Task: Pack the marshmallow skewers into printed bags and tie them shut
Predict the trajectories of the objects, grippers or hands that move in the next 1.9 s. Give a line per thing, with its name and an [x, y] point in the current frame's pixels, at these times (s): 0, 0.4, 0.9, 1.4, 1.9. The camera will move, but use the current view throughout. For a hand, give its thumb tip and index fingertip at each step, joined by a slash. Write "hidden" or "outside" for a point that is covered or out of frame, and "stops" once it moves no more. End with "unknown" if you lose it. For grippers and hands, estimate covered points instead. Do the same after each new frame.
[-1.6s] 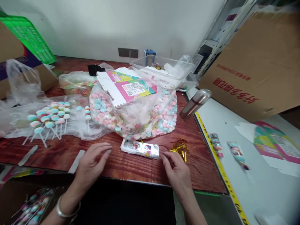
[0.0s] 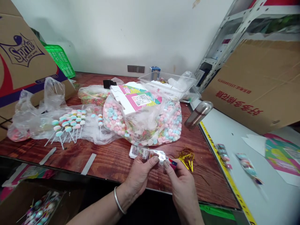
small printed clear candy bag: [157, 156] [149, 155] [150, 156] [99, 143] [43, 158]
left hand: [158, 157]/[157, 155] [143, 148]/[141, 153] [149, 151]/[148, 152] [92, 138]/[94, 142] [39, 150]/[39, 155]
right hand: [164, 162]/[163, 162] [163, 164]/[168, 155] [157, 164]/[155, 159] unknown

